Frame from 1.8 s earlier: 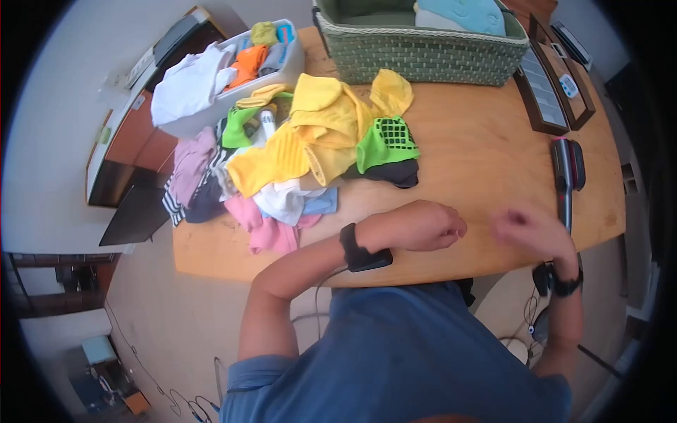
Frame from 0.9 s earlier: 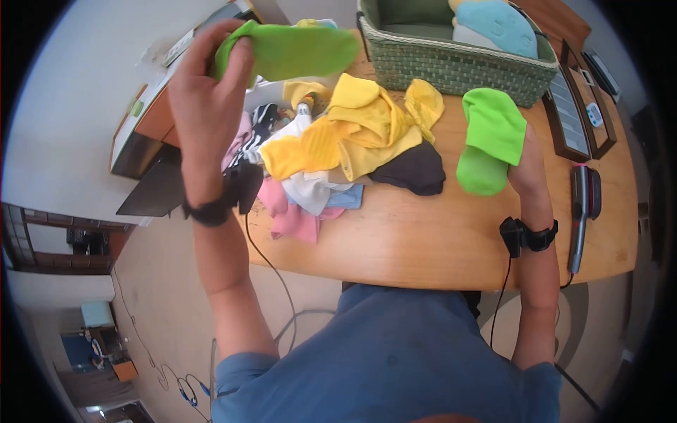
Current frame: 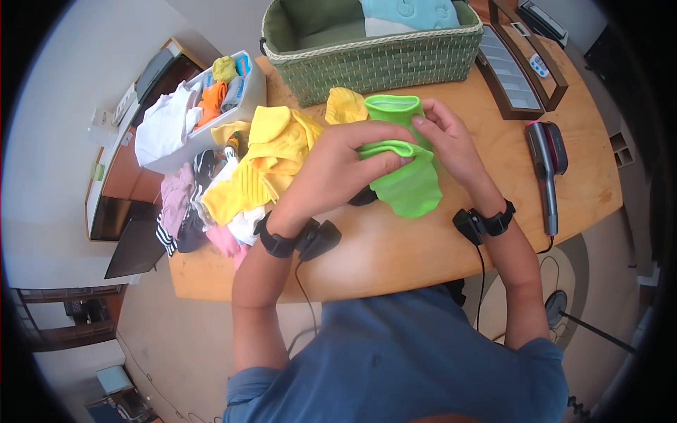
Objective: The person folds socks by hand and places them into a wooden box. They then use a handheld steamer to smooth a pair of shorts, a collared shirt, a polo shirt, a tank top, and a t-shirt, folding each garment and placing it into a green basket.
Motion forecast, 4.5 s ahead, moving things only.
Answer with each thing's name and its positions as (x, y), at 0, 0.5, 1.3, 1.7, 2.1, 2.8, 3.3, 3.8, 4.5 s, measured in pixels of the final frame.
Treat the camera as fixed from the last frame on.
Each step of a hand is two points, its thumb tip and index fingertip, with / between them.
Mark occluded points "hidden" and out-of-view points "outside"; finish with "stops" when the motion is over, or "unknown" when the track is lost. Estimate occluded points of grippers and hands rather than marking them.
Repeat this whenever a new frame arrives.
green grip sock: (407, 182) (385, 162) (368, 157) (360, 148) (380, 172) (378, 168) (381, 166) (382, 164) (383, 148)
green grip sock: (396, 114) (387, 99) (380, 138) (369, 131) (385, 158) (384, 154) (385, 154) (385, 155) (384, 142)
left hand: (397, 161)/(406, 145) (368, 130)/(371, 107) (361, 110)/(360, 89) (363, 118)/(350, 84) (355, 134)/(363, 106) (356, 132)/(361, 104) (356, 132)/(364, 104) (357, 137)/(366, 126) (366, 116)/(361, 91)
right hand: (415, 118)/(405, 110) (395, 112)/(377, 97) (385, 116)/(373, 97) (379, 110)/(370, 86) (394, 115)/(374, 99) (389, 124)/(370, 104) (392, 115)/(373, 97) (389, 121)/(378, 123) (387, 110)/(373, 90)

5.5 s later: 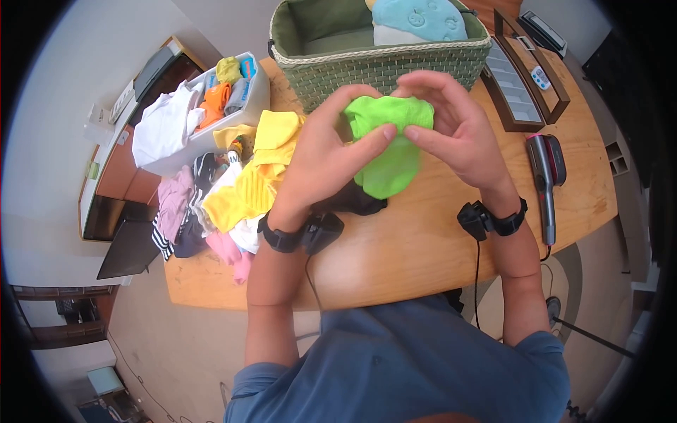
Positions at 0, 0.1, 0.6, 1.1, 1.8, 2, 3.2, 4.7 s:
green grip sock: (387, 150) (389, 157) (404, 159) (405, 160) (415, 156) (405, 140) (466, 130) hidden
green grip sock: (390, 146) (391, 150) (393, 126) (396, 120) (397, 119) (395, 109) (466, 128) hidden
left hand: (393, 138)/(384, 104) (386, 132)/(378, 97) (393, 140)/(382, 90) (390, 135)/(378, 94) (404, 139)/(395, 98) (390, 128)/(384, 92) (429, 167)/(427, 130) (415, 189)/(420, 164)
right hand: (410, 129)/(401, 88) (405, 133)/(393, 98) (413, 131)/(405, 107) (417, 126)/(405, 92) (412, 122)/(408, 88) (408, 123)/(404, 79) (484, 140)/(464, 111) (497, 111)/(487, 96)

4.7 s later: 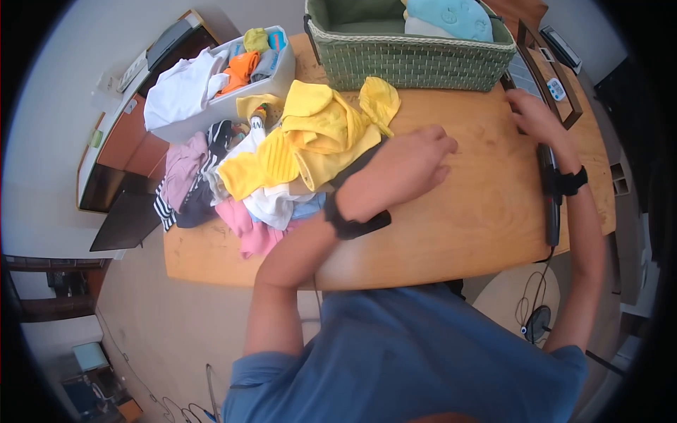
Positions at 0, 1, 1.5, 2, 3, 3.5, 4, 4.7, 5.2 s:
yellow sock with logo: (379, 102) (465, 161) (462, 156) (488, 160) (492, 166) (520, 170) (530, 165) (468, 190) (495, 98)
yellow sock with logo: (323, 127) (421, 130) (420, 128) (417, 140) (440, 147) (437, 160) (424, 179) (411, 180) (461, 85)
yellow sock with logo: (347, 118) (397, 177) (406, 161) (444, 129) stops
left hand: (442, 171)/(448, 149) (401, 84)/(411, 92) (412, 93)/(414, 91) (435, 82)/(418, 88) (441, 152)/(440, 119) (441, 148)/(442, 140) (442, 152)/(445, 153) (436, 155)/(422, 136) (445, 93)/(446, 81)
right hand: (516, 112)/(507, 97) (460, 106)/(445, 107) (461, 120)/(449, 114) (483, 119)/(470, 127) (494, 122)/(474, 119) (522, 135)/(521, 151) (512, 151)/(504, 151) (489, 179)/(486, 166) (491, 61)/(481, 56)

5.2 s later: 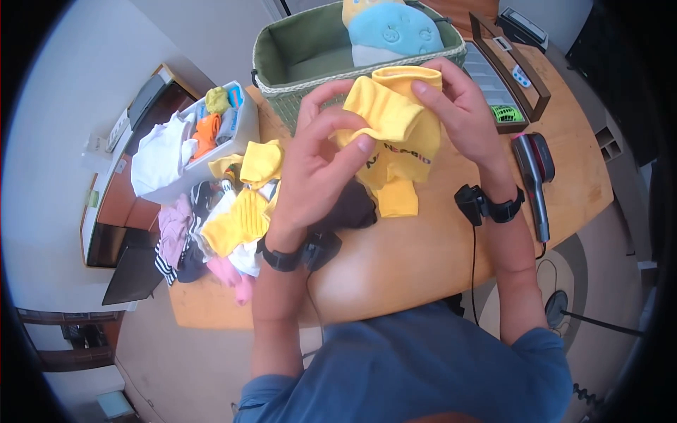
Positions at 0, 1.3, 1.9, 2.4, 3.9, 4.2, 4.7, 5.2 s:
yellow sock with logo: (416, 132) (376, 153) (368, 179) (370, 167) (367, 157) (361, 155) (353, 153) (351, 139)
yellow sock with logo: (381, 127) (369, 163) (366, 189) (368, 174) (366, 165) (360, 163) (353, 160) (352, 144)
left hand: (365, 141)/(365, 127) (356, 121)/(345, 96) (356, 159)/(365, 146) (370, 147)/(363, 117) (375, 137)/(371, 110) (371, 142)/(365, 112) (369, 138)/(360, 115) (371, 140)/(363, 108)
right hand: (416, 85)/(408, 81) (392, 129)/(378, 106) (405, 153)/(391, 148) (391, 140)/(378, 117) (392, 136)/(378, 121) (385, 139)/(372, 109) (385, 143)/(372, 105) (388, 142)/(375, 114)

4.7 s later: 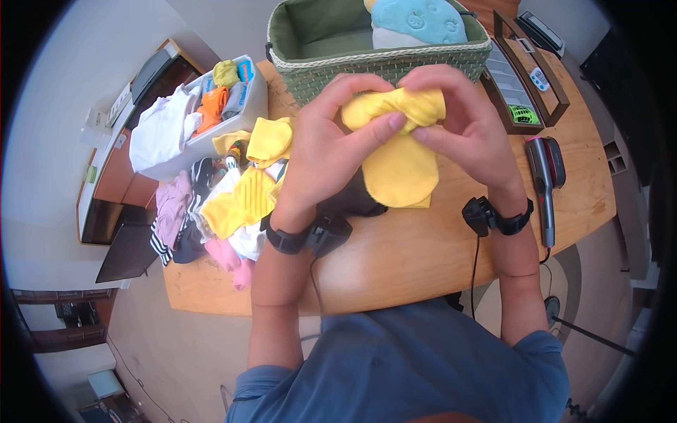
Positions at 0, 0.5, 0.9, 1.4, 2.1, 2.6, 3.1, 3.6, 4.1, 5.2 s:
yellow sock with logo: (400, 135) (399, 118) (394, 112) (420, 129) (513, 90) (510, 96) (518, 101) stops
yellow sock with logo: (399, 143) (399, 125) (394, 116) (420, 129) (513, 90) (510, 96) (518, 101) stops
yellow sock with logo: (421, 202) (421, 202) (421, 202) (421, 202) (421, 202) (421, 202) (409, 181) (403, 176) (412, 187) (386, 265)
yellow sock with logo: (270, 140) (270, 140) (270, 140) (270, 140) (270, 140) (270, 140) (270, 140) (270, 140) (293, 169) (282, 105)
left hand: (402, 122)/(392, 96) (404, 124)/(395, 89) (398, 127)/(388, 89) (420, 150)/(411, 103) (395, 154)/(395, 134) (396, 158)/(395, 132) (398, 139)/(400, 122) (311, 166)/(293, 139) (277, 161)/(273, 118) (233, 85)/(257, 81)
right hand: (418, 130)/(409, 87) (420, 129)/(412, 97) (411, 129)/(402, 89) (431, 150)/(418, 109) (519, 88)/(513, 80) (517, 86)/(508, 81) (460, 156)/(465, 138) (448, 162)/(443, 142) (456, 128)/(444, 123) (435, 138)/(421, 122)

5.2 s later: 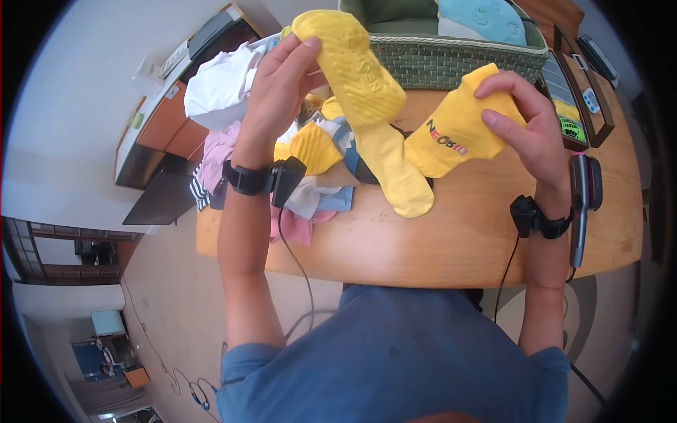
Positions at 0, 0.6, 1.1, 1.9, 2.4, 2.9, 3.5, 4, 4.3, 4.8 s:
yellow sock with logo: (460, 127) (479, 132) (458, 198) (491, 155) (508, 103) (490, 141) (478, 137) (489, 147) (485, 144) (492, 118)
yellow sock with logo: (351, 66) (377, 70) (390, 131) (414, 136) (466, 169) (454, 155) (448, 155) (465, 171) (461, 167) (458, 141)
left hand: (311, 37)/(333, 38) (332, 24)/(357, 16) (335, 56)/(356, 90) (416, 89)/(413, 74) (478, 140)/(473, 116) (470, 130)/(461, 107) (461, 118)/(447, 93) (448, 132)/(469, 120) (450, 127)/(472, 123) (459, 117)/(454, 89)
right hand: (488, 115)/(478, 98) (505, 106)/(483, 62) (470, 72)/(417, 96) (470, 134)/(446, 96) (478, 111)/(467, 95) (486, 109)/(472, 82) (476, 123)/(466, 93) (495, 126)/(479, 117) (489, 145)/(483, 121) (475, 123)/(472, 84)

